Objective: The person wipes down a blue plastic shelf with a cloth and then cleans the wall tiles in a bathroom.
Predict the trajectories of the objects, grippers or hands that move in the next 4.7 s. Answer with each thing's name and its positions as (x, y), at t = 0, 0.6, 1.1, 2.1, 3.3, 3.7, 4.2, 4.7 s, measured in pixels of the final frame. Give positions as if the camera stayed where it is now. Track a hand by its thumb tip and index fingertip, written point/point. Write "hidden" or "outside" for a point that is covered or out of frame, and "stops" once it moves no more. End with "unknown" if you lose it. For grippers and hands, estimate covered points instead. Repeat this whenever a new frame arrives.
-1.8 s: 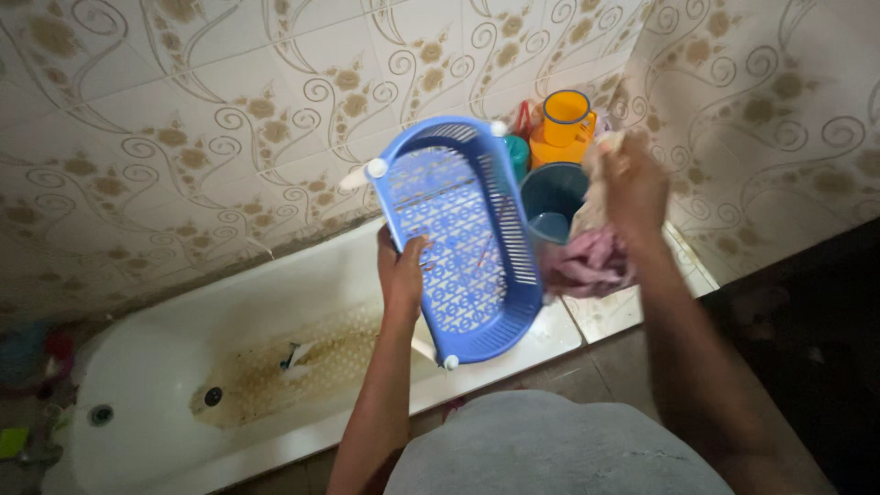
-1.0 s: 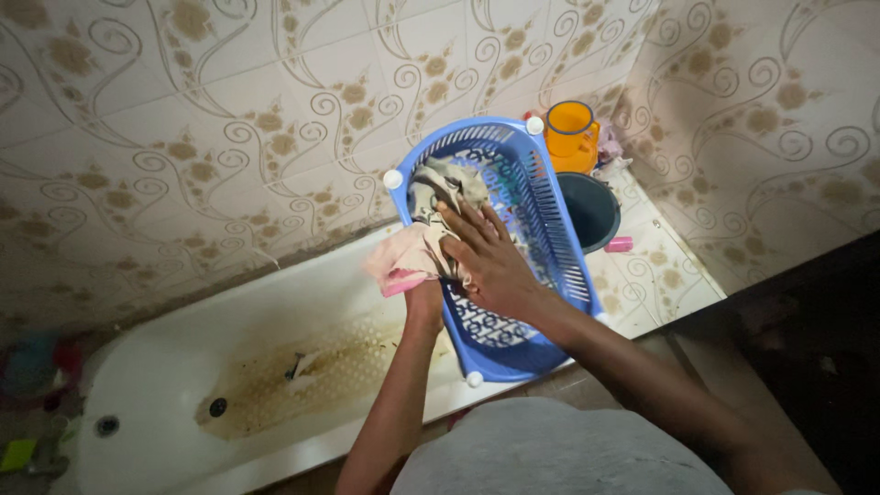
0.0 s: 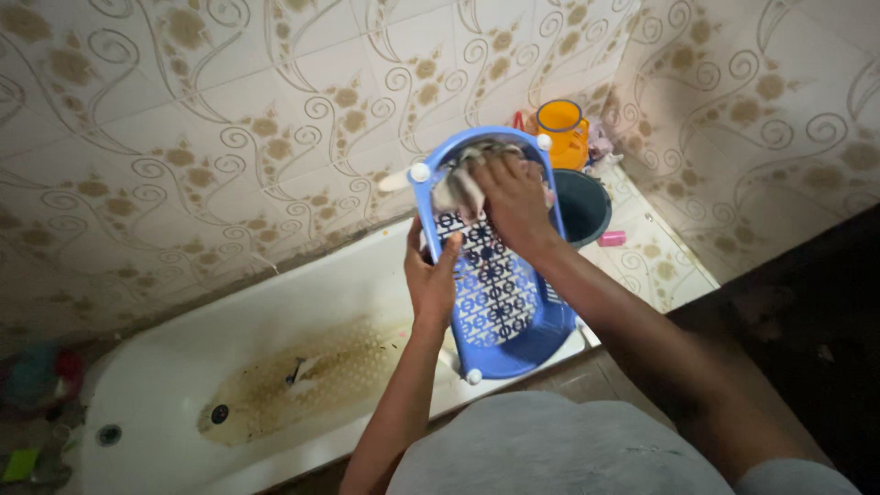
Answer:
blue plastic basket shelf: (495, 256) (500, 257) (509, 257) (487, 247) (468, 232) (483, 252) (509, 268) (496, 255)
cream and pink patterned cloth: (478, 179) (478, 222) (516, 191) (478, 238) (480, 319) (536, 292) (571, 209) (535, 186)
left hand: (459, 238)/(424, 217) (453, 235)/(436, 213) (457, 237)/(438, 215) (416, 235)/(425, 226) (403, 217)/(393, 205) (438, 223)/(414, 201) (464, 236)/(450, 204) (452, 234)/(421, 205)
right hand: (483, 200)/(472, 165) (475, 254)/(455, 225) (472, 232)/(470, 205) (482, 240)/(483, 197) (480, 351)/(461, 323) (514, 342)/(513, 327) (541, 267)/(545, 261) (483, 222)/(478, 183)

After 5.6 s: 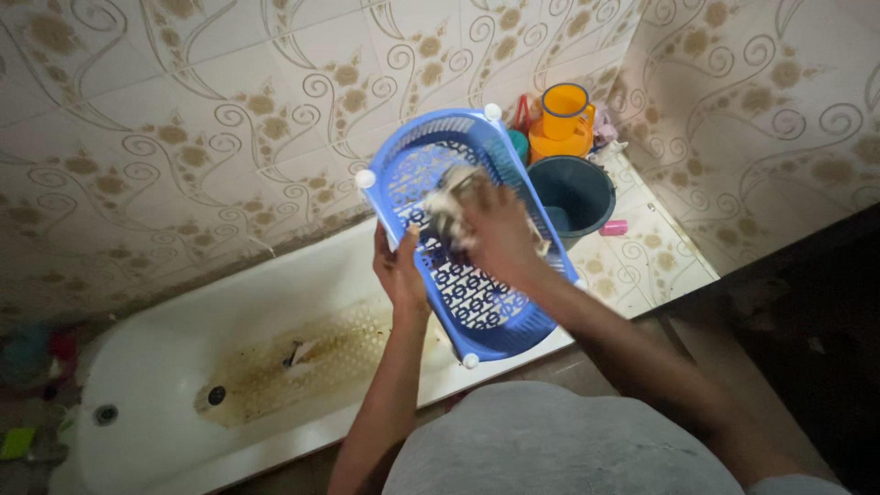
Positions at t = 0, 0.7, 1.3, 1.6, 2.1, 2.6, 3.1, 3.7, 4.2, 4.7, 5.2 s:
blue plastic basket shelf: (467, 234) (497, 237) (520, 235) (514, 233) (506, 234) (460, 209) (470, 192) (468, 192) (497, 204) (474, 208) (454, 200)
cream and pink patterned cloth: (461, 213) (461, 210) (452, 214) (450, 197) (504, 176) (490, 250) (468, 270) (500, 285) (464, 238) (425, 249) (452, 282)
left hand: (410, 229)/(390, 211) (429, 226)/(419, 207) (434, 231)/(446, 213) (438, 221)/(441, 200) (467, 221)/(427, 194) (433, 200)/(389, 177) (428, 203)/(390, 186) (424, 198)/(387, 176) (443, 214)/(434, 197) (388, 221)/(411, 207) (383, 207)/(392, 199)
right hand: (464, 241)/(459, 196) (447, 228)/(435, 193) (449, 226)/(450, 187) (448, 213)/(448, 182) (475, 174)/(466, 148) (497, 261)/(483, 225) (465, 289)/(467, 247) (496, 310)/(486, 298) (454, 233)/(453, 193) (424, 282)/(415, 247) (457, 312)/(439, 286)

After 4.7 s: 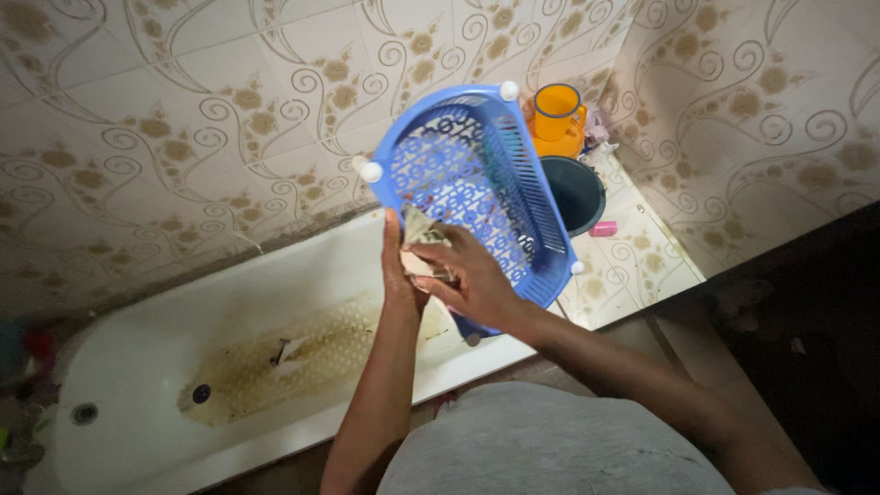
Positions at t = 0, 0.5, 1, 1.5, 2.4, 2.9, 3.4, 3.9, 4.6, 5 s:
blue plastic basket shelf: (474, 206) (455, 198) (490, 208) (512, 230) (504, 239) (499, 238) (475, 234) (443, 211) (512, 245) (480, 225)
cream and pink patterned cloth: (426, 247) (452, 282) (440, 244) (472, 151) (507, 197) (502, 195) (486, 180) (473, 274) (482, 214) (492, 236)
left hand: (388, 217)/(411, 203) (383, 203)/(391, 195) (386, 209)/(418, 195) (453, 219)/(445, 206) (438, 221)/(436, 203) (435, 217)/(427, 196) (432, 220)/(396, 198) (408, 211)/(361, 188) (462, 238)/(429, 212) (435, 221)/(400, 199)
right hand: (424, 281)/(416, 245) (456, 312)/(438, 285) (449, 280)/(435, 251) (462, 160)/(456, 120) (453, 203)/(445, 190) (455, 227)/(446, 218) (468, 186)/(459, 150) (482, 281)/(479, 248) (464, 209)/(463, 195) (493, 230)/(494, 191)

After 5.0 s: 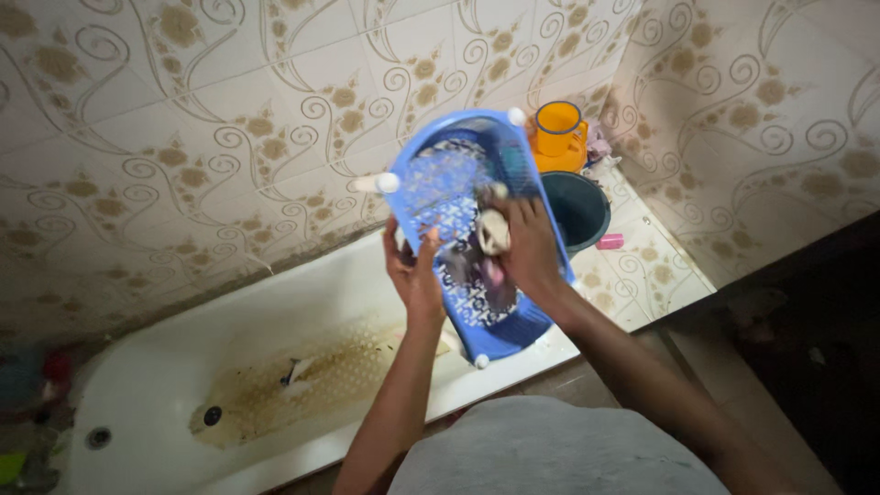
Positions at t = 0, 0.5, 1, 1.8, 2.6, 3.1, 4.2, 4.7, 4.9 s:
blue plastic basket shelf: (478, 237) (477, 233) (477, 237) (498, 252) (460, 224) (472, 262) (468, 247) (472, 247) (460, 243)
cream and pink patterned cloth: (491, 247) (476, 249) (482, 249) (459, 222) (520, 279) (526, 182) (444, 220) (453, 285) (461, 221)
left hand: (434, 234)/(401, 214) (425, 230)/(401, 214) (416, 233)/(402, 220) (436, 242)/(419, 226) (412, 219)/(401, 197) (430, 238)/(403, 213) (408, 245)/(404, 230) (420, 242)/(404, 224) (402, 242)/(404, 226)
right hand: (492, 242)/(491, 204) (473, 244)/(463, 218) (478, 264)/(463, 230) (457, 219)/(449, 188) (513, 309)/(514, 307) (492, 225)/(490, 212) (449, 262)/(482, 188) (464, 302)/(444, 262) (476, 248)/(484, 206)

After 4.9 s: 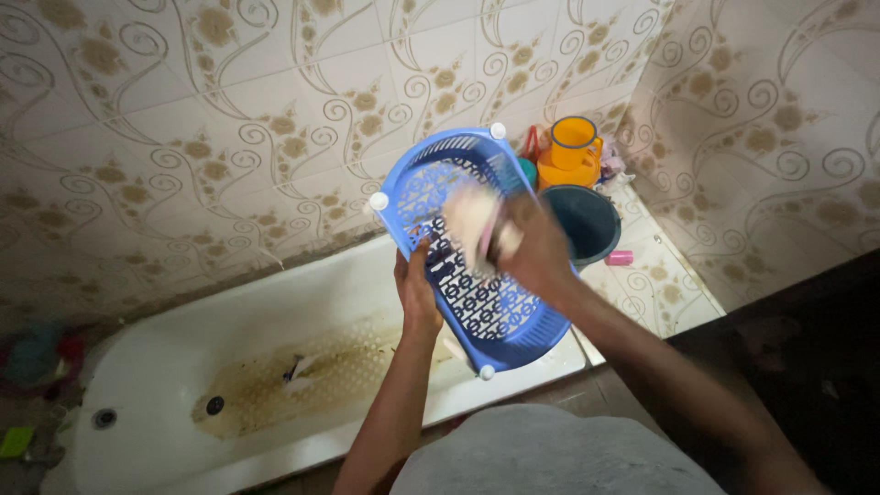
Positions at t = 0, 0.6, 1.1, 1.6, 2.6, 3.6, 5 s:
blue plastic basket shelf: (477, 249) (500, 252) (497, 244) (499, 250) (487, 259) (520, 256) (574, 278)
cream and pink patterned cloth: (480, 227) (495, 248) (497, 239) (461, 255) (506, 297) (506, 226) (770, 319)
left hand: (420, 245)/(423, 229) (425, 239)/(436, 233) (412, 239)/(420, 223) (401, 244)/(434, 228) (433, 246)/(435, 243) (451, 225)/(463, 217) (520, 259)/(516, 266)
right hand: (493, 255)/(504, 213) (465, 282)/(444, 254) (447, 254)/(440, 236) (442, 260)/(421, 215) (437, 282)/(443, 258) (488, 268)/(485, 226) (758, 298)/(739, 297)

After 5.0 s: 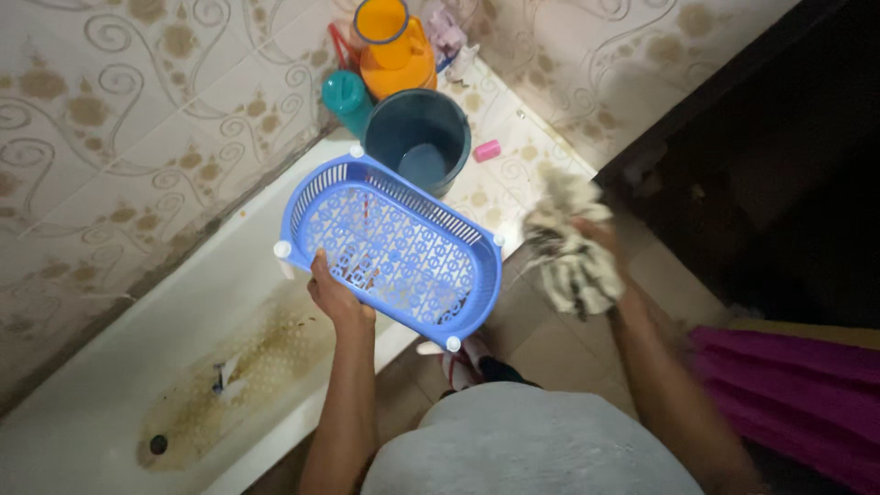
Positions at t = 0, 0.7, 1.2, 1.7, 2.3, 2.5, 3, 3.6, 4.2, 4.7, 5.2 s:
blue plastic basket shelf: (392, 252) (448, 281) (465, 302) (449, 320) (442, 324) (440, 325) (427, 319) (433, 331) (443, 325) (428, 321) (442, 312)
cream and pink patterned cloth: (569, 250) (578, 228) (564, 233) (564, 301) (542, 309) (546, 307) (584, 216) (556, 261) (538, 308) (542, 304) (583, 293)
left hand: (319, 258)/(327, 257) (372, 293)/(385, 276) (425, 331)/(413, 325) (389, 319)/(401, 329) (385, 325)/(391, 342) (391, 329)/(388, 342) (417, 343)/(389, 349) (425, 373)/(405, 367) (430, 359)/(412, 365) (432, 364)/(413, 364) (448, 357)/(429, 349)
right hand: (555, 234)/(544, 230) (560, 215)/(551, 213) (542, 220)/(531, 216) (534, 295)/(516, 287) (513, 298)/(504, 291) (518, 294)/(509, 287) (565, 200)/(557, 202) (526, 254)/(514, 250) (509, 305)/(496, 287) (512, 299)/(502, 285) (550, 291)/(532, 273)

